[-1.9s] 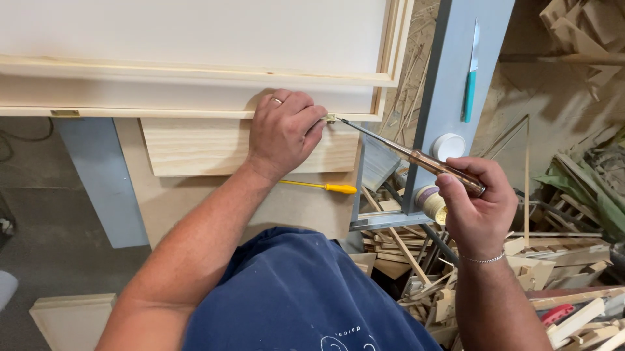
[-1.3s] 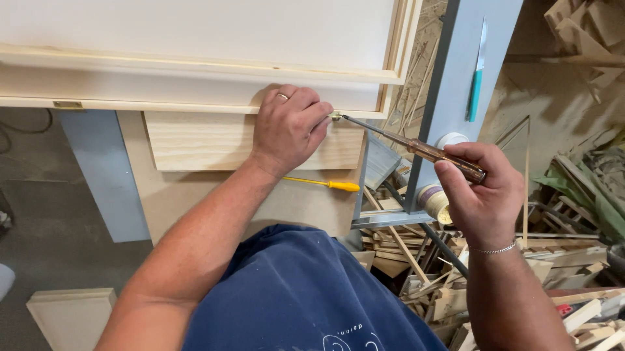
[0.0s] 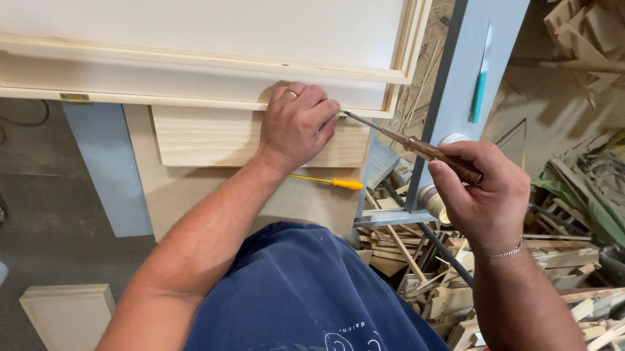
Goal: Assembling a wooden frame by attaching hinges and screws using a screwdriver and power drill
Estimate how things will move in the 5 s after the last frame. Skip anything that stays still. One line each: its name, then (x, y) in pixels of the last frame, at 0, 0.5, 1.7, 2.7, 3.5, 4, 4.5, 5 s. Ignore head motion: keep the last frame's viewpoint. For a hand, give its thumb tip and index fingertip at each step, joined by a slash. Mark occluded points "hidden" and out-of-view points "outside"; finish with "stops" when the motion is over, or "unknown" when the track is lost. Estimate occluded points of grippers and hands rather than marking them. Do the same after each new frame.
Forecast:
brown-handled screwdriver: (418, 147) (418, 146) (426, 157) (419, 203) (413, 199) (409, 195) (402, 204) (411, 195)
left hand: (331, 115)/(330, 112) (330, 114)/(330, 111) (336, 126)/(336, 113) (324, 152)/(332, 153) (325, 161)/(332, 160) (321, 159)/(324, 153) (320, 161)/(320, 155) (327, 145)/(331, 130)
right hand: (437, 162)/(447, 150) (439, 159)/(447, 148) (452, 169)/(460, 160) (453, 217)/(462, 201) (448, 213)/(450, 197) (435, 212)/(437, 191) (421, 227)/(424, 205) (430, 217)/(437, 198)

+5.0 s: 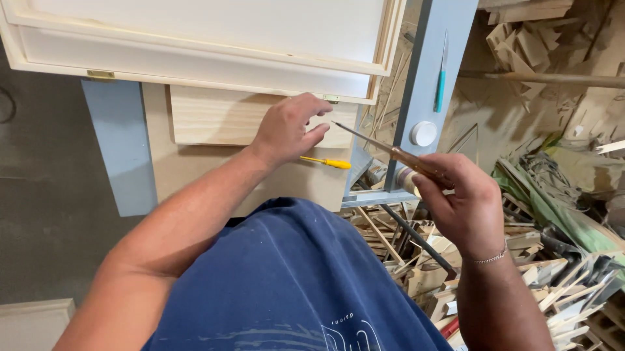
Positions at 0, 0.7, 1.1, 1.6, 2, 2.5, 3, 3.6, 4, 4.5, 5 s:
brown-handled screwdriver: (400, 156) (401, 125) (397, 121) (397, 120) (397, 119) stops
left hand: (326, 125)/(330, 112) (329, 103)/(323, 101) stops
right hand: (416, 172)/(421, 156) (416, 140)/(423, 127) (413, 133)/(418, 120) (412, 131)/(417, 120) (411, 129)/(417, 119) stops

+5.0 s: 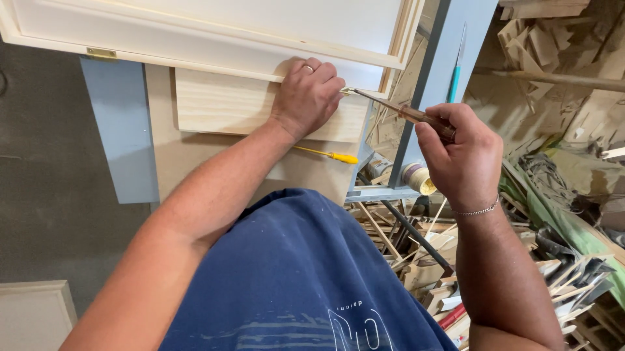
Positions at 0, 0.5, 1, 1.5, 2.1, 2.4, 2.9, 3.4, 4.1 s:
brown-handled screwdriver: (409, 114) (408, 114) (407, 114) (407, 114) (406, 113) (399, 122) (347, 141) (324, 131) (324, 131)
right hand: (424, 125)/(430, 114) (424, 126)/(430, 114) (423, 125)/(430, 114) (424, 124)/(429, 114) (422, 123)/(428, 114) (413, 131)/(418, 124) (361, 150)/(361, 136) (348, 113)/(359, 105) (350, 97)/(356, 99)

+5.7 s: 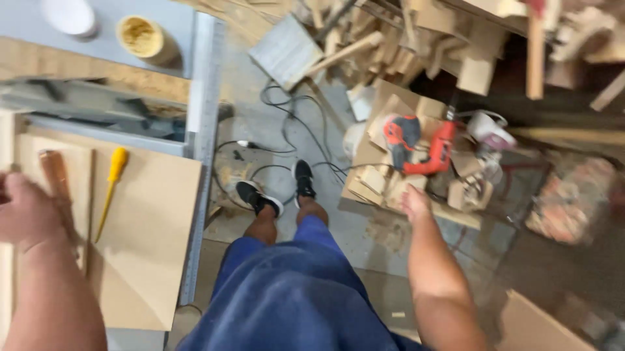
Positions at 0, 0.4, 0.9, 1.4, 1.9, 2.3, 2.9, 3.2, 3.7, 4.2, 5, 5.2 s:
red power drill: (440, 148) (441, 156) (448, 150) (348, 147) outside outside outside outside outside outside outside outside
left hand: (10, 181)/(18, 176) (7, 179)/(11, 177) (25, 177)/(23, 174) (20, 170)/(15, 169) (4, 176)/(3, 176) (7, 177)/outside outside outside outside stops
right hand: (408, 183)/(405, 187) (435, 155)/(424, 154) (450, 162)/(447, 166) unknown

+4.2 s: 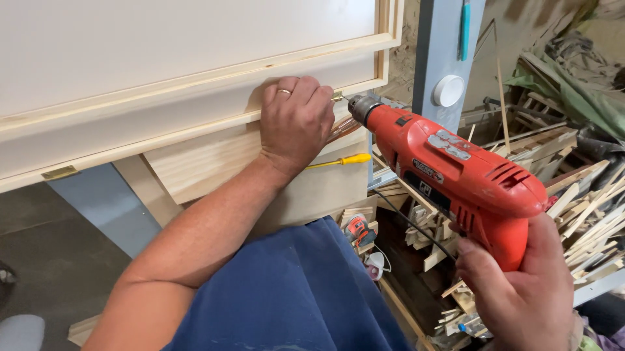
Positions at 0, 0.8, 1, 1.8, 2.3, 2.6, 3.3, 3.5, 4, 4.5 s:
red power drill: (451, 173) (462, 168) (461, 168) (455, 163) (452, 160) (468, 165) (461, 160) (464, 157) (468, 149) (469, 147)
right hand: (467, 244)/(499, 208) (477, 241)/(506, 204) (476, 242)/(506, 203) (475, 241)/(512, 200) (475, 241)/(512, 202) (486, 247)/(520, 207) (483, 238)/(509, 193) (484, 232)/(511, 187) (491, 224)/(510, 186) (494, 221)/(510, 187)

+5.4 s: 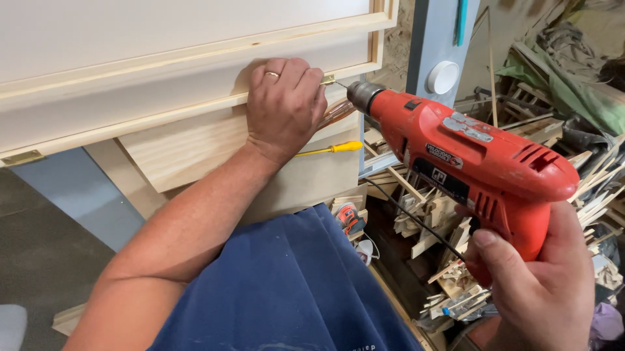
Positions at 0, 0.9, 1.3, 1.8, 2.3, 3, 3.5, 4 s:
red power drill: (466, 155) (474, 160) (472, 160) (452, 160) (451, 155) (446, 155) (446, 153) (444, 148)
right hand: (483, 234)/(509, 201) (489, 237)/(511, 198) (485, 234)/(510, 194) (472, 235)/(494, 184) (469, 231)/(491, 187) (468, 228)/(491, 177) (467, 224)/(490, 176) (466, 225)/(491, 189)

